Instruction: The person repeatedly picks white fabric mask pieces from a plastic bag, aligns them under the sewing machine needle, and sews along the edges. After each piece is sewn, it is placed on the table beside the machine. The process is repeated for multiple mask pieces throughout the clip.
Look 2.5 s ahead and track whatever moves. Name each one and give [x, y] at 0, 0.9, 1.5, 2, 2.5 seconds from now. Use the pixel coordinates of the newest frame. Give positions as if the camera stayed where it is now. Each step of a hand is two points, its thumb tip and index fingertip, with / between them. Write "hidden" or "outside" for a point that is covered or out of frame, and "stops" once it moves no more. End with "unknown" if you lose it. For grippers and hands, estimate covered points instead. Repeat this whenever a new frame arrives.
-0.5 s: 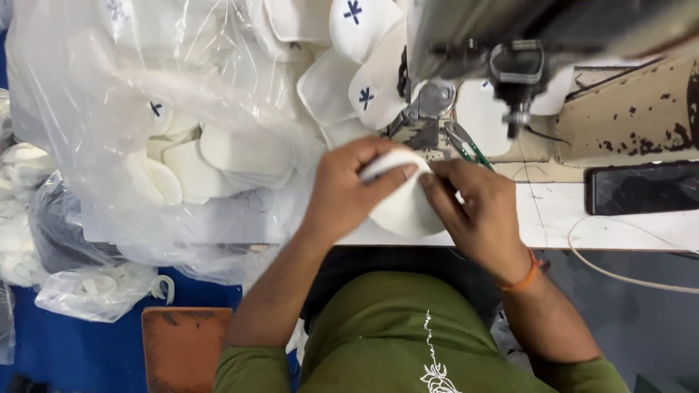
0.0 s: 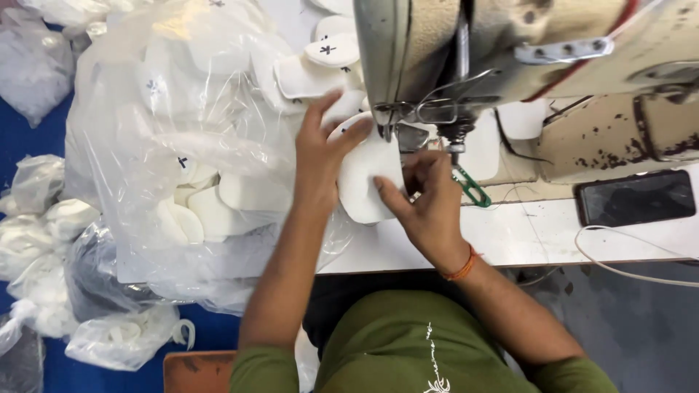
white fabric mask piece with blue star mark: [368, 171] [350, 151] [359, 149] [361, 137] [344, 152]
left hand: [373, 125]/[357, 99] [368, 171]/[362, 150] [377, 177]/[376, 169] [376, 173]/[377, 156] [373, 165]/[373, 164]
right hand: [382, 178]/[414, 159] [679, 144]/[679, 142] [391, 195]/[394, 187] [396, 176]/[396, 180] [401, 163]/[401, 174]

